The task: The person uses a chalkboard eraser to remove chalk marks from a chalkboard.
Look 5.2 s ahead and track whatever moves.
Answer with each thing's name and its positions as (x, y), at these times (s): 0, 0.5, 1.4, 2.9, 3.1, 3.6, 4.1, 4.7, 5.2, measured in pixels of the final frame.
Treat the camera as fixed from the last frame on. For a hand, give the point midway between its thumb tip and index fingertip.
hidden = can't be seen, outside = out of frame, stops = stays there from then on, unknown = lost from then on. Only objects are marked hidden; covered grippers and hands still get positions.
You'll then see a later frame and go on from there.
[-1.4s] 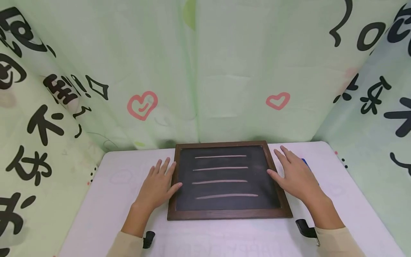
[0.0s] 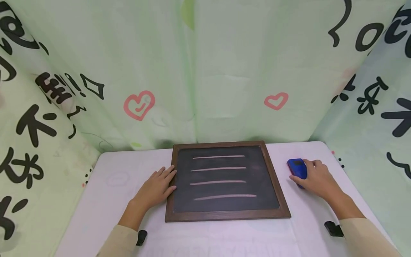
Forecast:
blue chalkboard eraser: (299, 171) (299, 171) (298, 171) (269, 153) (265, 153) (258, 152) (252, 153) (243, 153) (236, 153)
right hand: (301, 168) (305, 171) (305, 171) (275, 152) (272, 151) (265, 150) (259, 151) (251, 151) (244, 151)

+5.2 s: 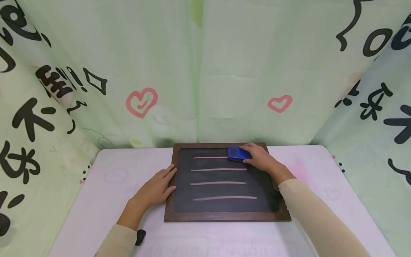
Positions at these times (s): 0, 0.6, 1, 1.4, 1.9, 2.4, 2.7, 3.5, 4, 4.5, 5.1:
blue chalkboard eraser: (240, 154) (223, 155) (211, 155) (197, 155) (187, 155) (187, 155) (190, 155) (211, 154) (233, 153) (248, 153) (248, 153)
right hand: (245, 153) (228, 154) (218, 154) (204, 154) (195, 154) (196, 154) (199, 154) (219, 153) (240, 152) (254, 152) (255, 153)

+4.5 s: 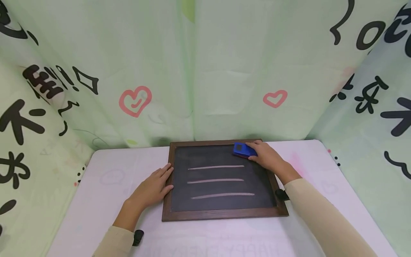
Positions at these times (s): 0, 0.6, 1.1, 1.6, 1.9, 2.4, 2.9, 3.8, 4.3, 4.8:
blue chalkboard eraser: (245, 151) (245, 151) (237, 152) (217, 153) (208, 152) (192, 153) (185, 155) (199, 155) (217, 152) (236, 150)
right hand: (251, 150) (252, 150) (244, 150) (225, 151) (215, 151) (200, 151) (194, 153) (207, 153) (224, 150) (244, 148)

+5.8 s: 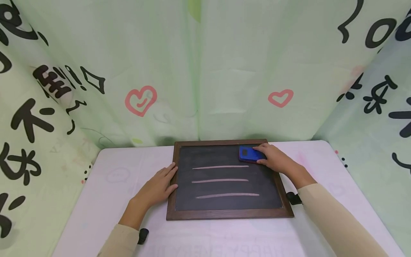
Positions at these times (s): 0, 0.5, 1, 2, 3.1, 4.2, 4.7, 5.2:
blue chalkboard eraser: (252, 155) (254, 164) (253, 166) (227, 165) (190, 166) (202, 168) (225, 164) (248, 163)
right hand: (259, 154) (261, 162) (260, 165) (234, 163) (199, 164) (211, 166) (233, 162) (256, 162)

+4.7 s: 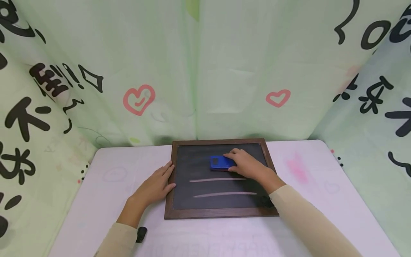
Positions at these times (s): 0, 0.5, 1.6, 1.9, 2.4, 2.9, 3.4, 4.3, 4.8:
blue chalkboard eraser: (223, 163) (246, 162) (235, 162) (223, 161) (202, 161) (190, 164) (187, 168) (217, 165) (239, 165)
right hand: (231, 162) (253, 161) (241, 160) (230, 159) (210, 159) (199, 163) (197, 167) (225, 163) (246, 163)

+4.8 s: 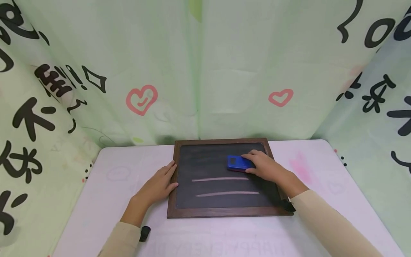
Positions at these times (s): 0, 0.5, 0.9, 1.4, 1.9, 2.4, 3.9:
blue chalkboard eraser: (241, 164) (254, 165) (254, 166) (253, 172) (249, 178) (235, 178) (189, 178)
right hand: (248, 162) (261, 164) (262, 165) (260, 172) (256, 176) (242, 175) (198, 176)

